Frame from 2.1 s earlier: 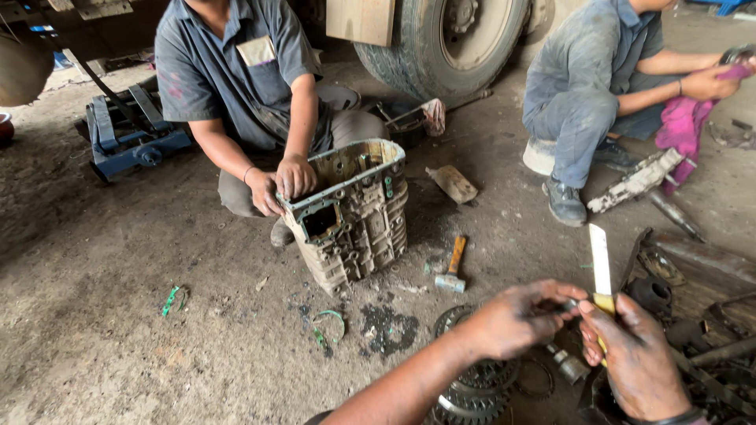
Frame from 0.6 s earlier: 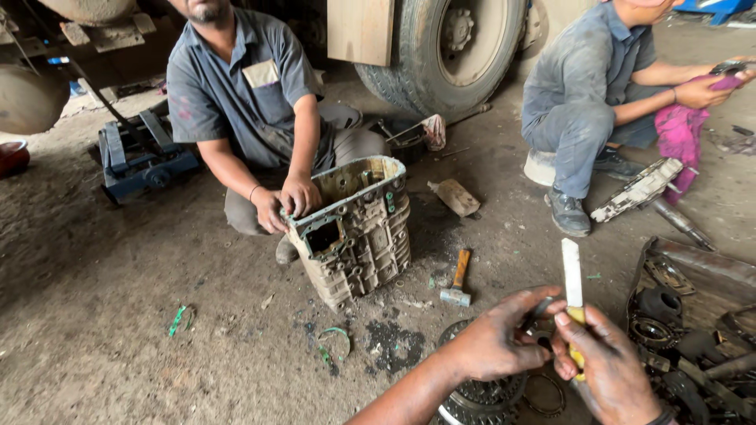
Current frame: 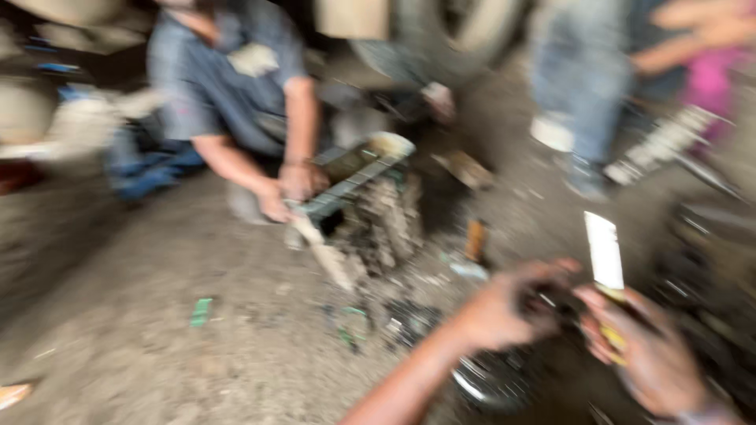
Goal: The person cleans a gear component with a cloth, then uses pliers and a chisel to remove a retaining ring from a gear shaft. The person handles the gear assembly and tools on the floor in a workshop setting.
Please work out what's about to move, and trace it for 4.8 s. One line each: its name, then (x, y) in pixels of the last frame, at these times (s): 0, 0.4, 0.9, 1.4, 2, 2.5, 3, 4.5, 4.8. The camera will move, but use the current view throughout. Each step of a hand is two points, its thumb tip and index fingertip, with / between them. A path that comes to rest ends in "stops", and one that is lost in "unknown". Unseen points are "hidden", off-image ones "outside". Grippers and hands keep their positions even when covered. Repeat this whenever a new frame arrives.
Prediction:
yellow-handled knife: (610, 287) (666, 320) outside outside (713, 405) (646, 375) (607, 379) (580, 367) (599, 360)
dark metal ring: (546, 302) (551, 277) (571, 289) (561, 291) (562, 299) (541, 282) (529, 290) (516, 294) (532, 287)
left hand: (552, 322)/(574, 267) (535, 314)/(577, 260) (539, 307)/(592, 265) (525, 306)/(584, 269) (538, 303)/(582, 275) (541, 275)/(554, 267) (528, 274)/(543, 268) (509, 269)/(529, 272) (525, 259)/(541, 273)
right hand: (601, 305)/(584, 300) (647, 344)/(631, 346) outside outside outside (637, 406)/(635, 411) (612, 410)/(620, 414) (623, 408)/(609, 368) (634, 411)/(624, 363)

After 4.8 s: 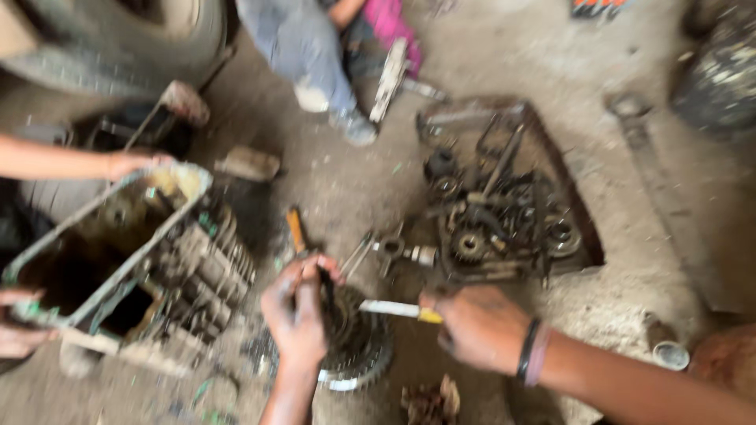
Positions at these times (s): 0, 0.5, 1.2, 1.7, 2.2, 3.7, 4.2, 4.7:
yellow-handled knife: (410, 311) (395, 315) (370, 321) (364, 320) (406, 309) (498, 279) (479, 256) (463, 238)
dark metal ring: (327, 290) (330, 291) (328, 289) (327, 287) (310, 290) hidden hidden hidden
left hand: (309, 269)/(330, 273) (313, 260)/(335, 264) (288, 257)/(320, 279) (309, 250)/(319, 246) (323, 282)/(335, 250) (285, 258)/(294, 249) unknown
right hand: (445, 335)/(426, 301) (434, 332)/(408, 299) (414, 325)/(404, 328) (408, 331)/(408, 338) (437, 320)/(416, 302) (525, 263)/(527, 254) (480, 266)/(481, 258) (450, 249)/(451, 240)

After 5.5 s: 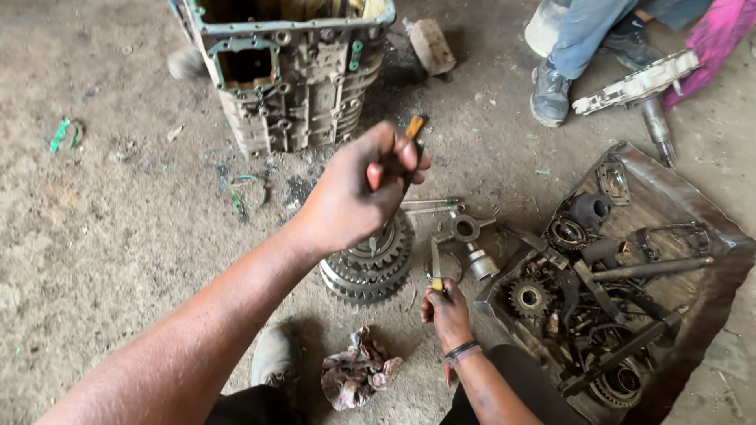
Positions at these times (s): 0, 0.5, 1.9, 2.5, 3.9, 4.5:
yellow-handled knife: (436, 274) (440, 274) (442, 279) (423, 292) (420, 296) (509, 298)
dark metal ring: (408, 175) (423, 194) (408, 217) (412, 212) (452, 204) (437, 230)
left hand: (394, 187)/(414, 165) (417, 209)/(449, 174) (428, 207)/(450, 196) (415, 191)/(434, 211) (460, 220)/(482, 194) (430, 223)/(469, 198)
right hand: (430, 291)/(430, 291) (432, 293)/(432, 292) (435, 306)/(443, 299) (440, 319)/(438, 286) (431, 320)/(431, 292) (499, 305)/(493, 286)

